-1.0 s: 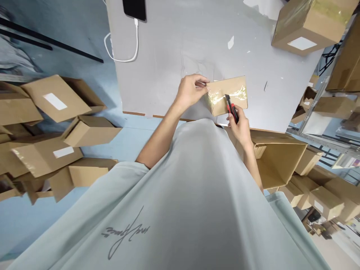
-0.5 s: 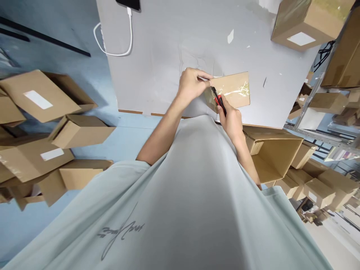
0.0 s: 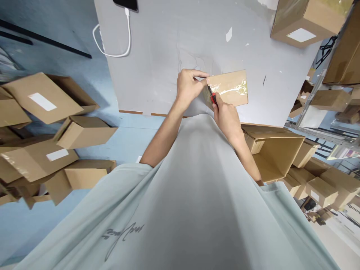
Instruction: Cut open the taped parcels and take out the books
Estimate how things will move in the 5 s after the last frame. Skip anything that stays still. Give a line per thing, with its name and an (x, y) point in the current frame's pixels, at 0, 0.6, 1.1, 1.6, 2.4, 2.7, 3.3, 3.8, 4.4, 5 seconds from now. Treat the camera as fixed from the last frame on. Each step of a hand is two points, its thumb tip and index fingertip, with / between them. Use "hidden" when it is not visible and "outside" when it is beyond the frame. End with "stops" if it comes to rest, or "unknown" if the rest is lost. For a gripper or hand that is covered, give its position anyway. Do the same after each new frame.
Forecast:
small taped cardboard box: (228, 90) (228, 93) (228, 91) (228, 94) (225, 91) (224, 91) (226, 93) (212, 91) (220, 92) (219, 93)
red and black utility knife: (213, 97) (218, 99) (212, 98) (214, 112) (248, 103) (244, 100) (244, 107) (247, 97) (244, 98) (212, 94)
left hand: (208, 79)/(210, 77) (210, 80)/(210, 78) (210, 80)/(208, 77) (212, 83)/(212, 80) (241, 105)/(244, 92) (239, 103)/(243, 91) (240, 100)/(245, 94) (217, 103)/(216, 82) (202, 97)/(198, 80) (205, 100)/(202, 82)
right hand: (216, 105)/(215, 93) (217, 104)/(220, 94) (213, 107)/(214, 96) (217, 123)/(216, 112) (249, 108)/(249, 97) (245, 104)/(246, 93) (244, 116)/(247, 105) (245, 98)/(240, 102) (242, 100)/(239, 102) (212, 96)/(212, 94)

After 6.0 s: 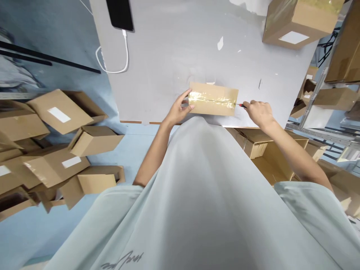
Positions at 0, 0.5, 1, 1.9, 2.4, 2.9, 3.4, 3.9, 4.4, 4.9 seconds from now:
small taped cardboard box: (213, 100) (200, 99) (225, 100) (226, 100) (227, 101) (225, 100) (225, 103) stops
red and black utility knife: (244, 105) (229, 106) (250, 96) (216, 110) (216, 115) (213, 116) (213, 118) (245, 105) stops
left hand: (195, 107)/(192, 89) (172, 102)/(164, 89) (208, 97)/(207, 91) (211, 92)/(212, 89) (212, 91)/(212, 90) (207, 91)/(209, 88) (210, 89)/(208, 87) (218, 111)/(210, 90) (215, 111)/(208, 89) (210, 120)/(208, 103)
right hand: (246, 106)/(245, 105) (224, 99)/(224, 107) (245, 99)/(245, 102) (215, 113)/(213, 107) (217, 121)/(217, 119) (216, 123)/(215, 121) (216, 124)/(214, 121) (242, 107)/(242, 104) stops

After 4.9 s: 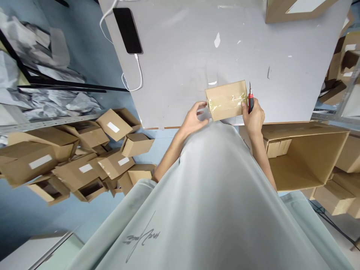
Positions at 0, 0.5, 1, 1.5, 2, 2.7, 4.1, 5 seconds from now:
red and black utility knife: (250, 100) (251, 101) (251, 104) (251, 103) (251, 102) (247, 103) (246, 100) (254, 122)
left hand: (211, 120)/(208, 103) (218, 120)/(210, 101) (217, 119)/(207, 107) (214, 117)/(209, 109) (209, 113)/(208, 109) (208, 109)/(207, 111) (240, 115)/(244, 96) (238, 118)/(242, 95)
right hand: (243, 102)/(246, 98) (243, 101)/(247, 99) (242, 104)/(248, 103) (242, 103)/(247, 103) (242, 102)/(247, 102) (242, 103)/(246, 98) (245, 111)/(250, 101) (252, 123)/(251, 119)

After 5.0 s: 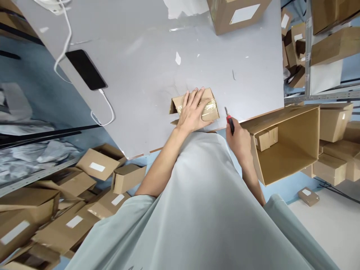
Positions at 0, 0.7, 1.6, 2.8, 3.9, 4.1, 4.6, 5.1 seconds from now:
small taped cardboard box: (196, 108) (170, 117) (184, 112) (184, 110) (196, 106) stops
red and black utility knife: (230, 122) (184, 116) (57, 173) (120, 134) (190, 117) (187, 114) (93, 164) (87, 164)
left hand: (216, 123)/(212, 101) (176, 135)/(154, 116) (172, 125)/(166, 111) (169, 123)/(164, 108) (181, 120)/(176, 108) (173, 106)/(172, 100) (175, 107)/(176, 104) (178, 105)/(178, 103)
right hand: (228, 124)/(228, 120) (197, 109)/(199, 111) (175, 124)/(178, 120) (188, 109)/(193, 110) (210, 105)/(214, 104) (211, 102)/(215, 102) (190, 126)/(192, 113) (183, 124)/(188, 115)

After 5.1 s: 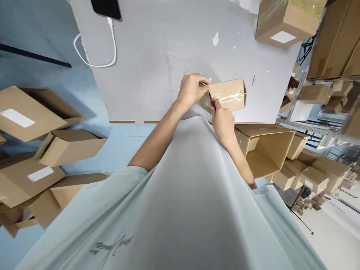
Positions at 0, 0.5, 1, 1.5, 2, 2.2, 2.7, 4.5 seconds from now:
small taped cardboard box: (227, 96) (226, 96) (209, 99) (202, 95) (210, 91) (209, 91) (207, 94) (214, 95)
red and black utility knife: (213, 103) (224, 117) (243, 105) (242, 108) stops
left hand: (211, 87)/(211, 85) (211, 87)/(211, 84) (200, 103)/(189, 82) (176, 92)/(172, 91) (189, 89)/(187, 97) (195, 102)/(189, 104) (191, 111)/(194, 105) unknown
right hand: (213, 106)/(215, 100) (225, 118)/(225, 112) (240, 108)/(243, 104) (229, 97)/(223, 94) (230, 91)/(227, 85) (226, 92)/(223, 84) (227, 69)/(222, 69) (240, 102)/(237, 95)

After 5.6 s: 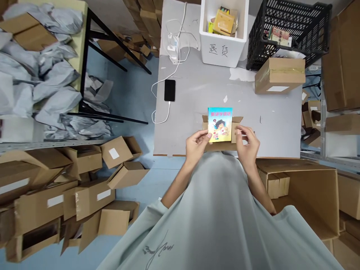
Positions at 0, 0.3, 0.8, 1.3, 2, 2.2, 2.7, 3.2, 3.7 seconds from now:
small colorful children's book: (220, 124) (225, 125) (216, 137) (214, 136) (234, 138) (241, 136) (253, 143) (249, 131) (248, 135)
left hand: (212, 133)/(211, 132) (221, 145)/(222, 141) (208, 142)/(209, 140) (209, 151)/(211, 145) (232, 146)/(228, 148) (236, 147)/(235, 147) (242, 147)/(238, 145) (242, 146)/(240, 142) (237, 143)/(233, 138)
right hand: (235, 131)/(232, 126) (223, 138)/(221, 138) (222, 138)/(221, 134) (206, 150)/(209, 143) (247, 143)/(245, 138) (240, 150)/(239, 141) (255, 146)/(247, 143) (245, 148)/(242, 140) (253, 141)/(245, 140)

